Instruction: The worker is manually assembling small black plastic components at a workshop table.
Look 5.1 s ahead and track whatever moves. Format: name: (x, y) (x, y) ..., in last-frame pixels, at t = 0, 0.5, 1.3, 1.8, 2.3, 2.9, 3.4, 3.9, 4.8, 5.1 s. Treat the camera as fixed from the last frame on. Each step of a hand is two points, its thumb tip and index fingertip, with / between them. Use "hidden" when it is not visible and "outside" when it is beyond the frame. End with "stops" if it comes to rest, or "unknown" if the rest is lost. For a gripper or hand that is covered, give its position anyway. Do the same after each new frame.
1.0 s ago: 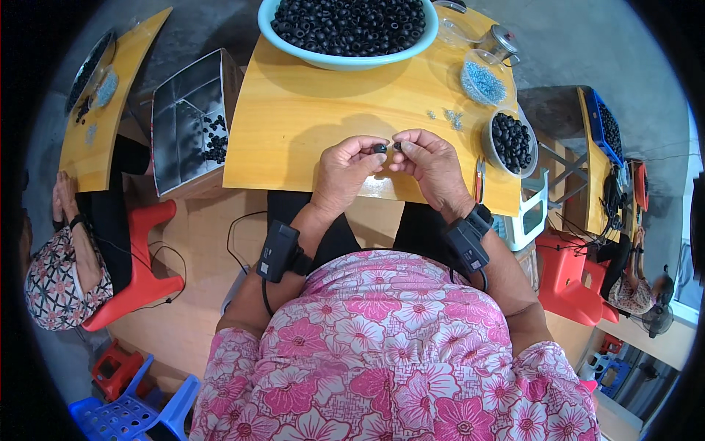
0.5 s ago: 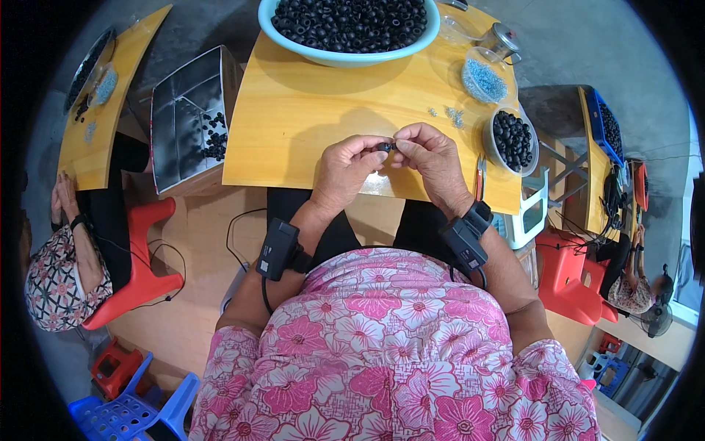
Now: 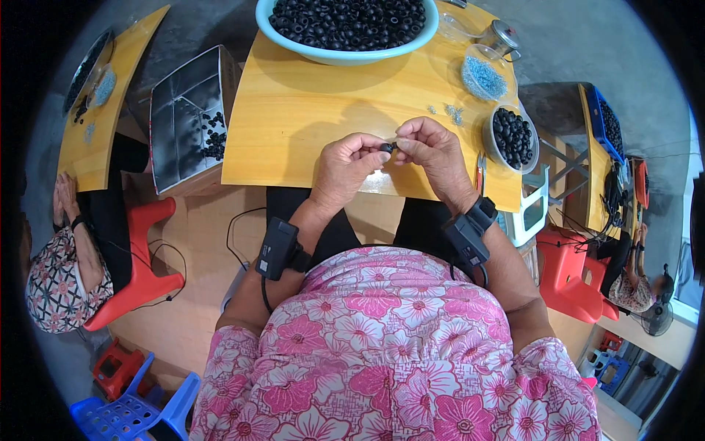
right hand: (402, 141)/(399, 134) (402, 143)/(400, 136) (399, 145)/(397, 138) (397, 141)/(393, 137) (397, 139)/(386, 143) (393, 140)/(384, 144) (396, 142)/(383, 139) (397, 149)/(379, 142) (394, 144)/(386, 156) (392, 141)/(385, 153)

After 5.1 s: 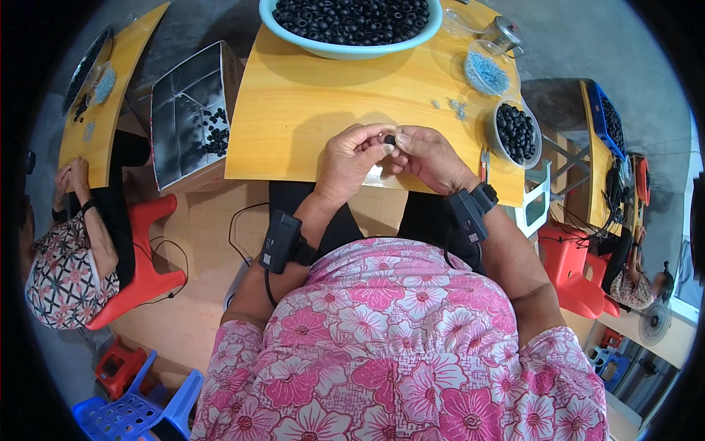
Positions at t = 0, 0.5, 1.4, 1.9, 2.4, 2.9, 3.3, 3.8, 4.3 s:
small black plastic shell: (389, 140) (388, 141) (388, 145) (448, 117) hidden hidden hidden hidden hidden
clear plastic bowl of black parts: (514, 133) (514, 133) (514, 133) (514, 133) (514, 133) (508, 133) (520, 136) (431, 148) (268, 140)
left hand: (385, 149)/(388, 130) (395, 153)/(395, 132) (395, 154)/(397, 136) (386, 160)/(390, 134) (381, 157)/(391, 134) (386, 159)/(397, 139) (435, 155)/(438, 130) (392, 143)/(408, 147) (224, 165)/(252, 148)
right hand: (397, 135)/(390, 147) (392, 146)/(383, 142) (391, 149)/(385, 147) (441, 126)/(446, 116) (525, 140)/(536, 131) (524, 153)/(517, 149) (538, 160)/(530, 151) (479, 150)/(462, 140) (332, 101)/(323, 99)

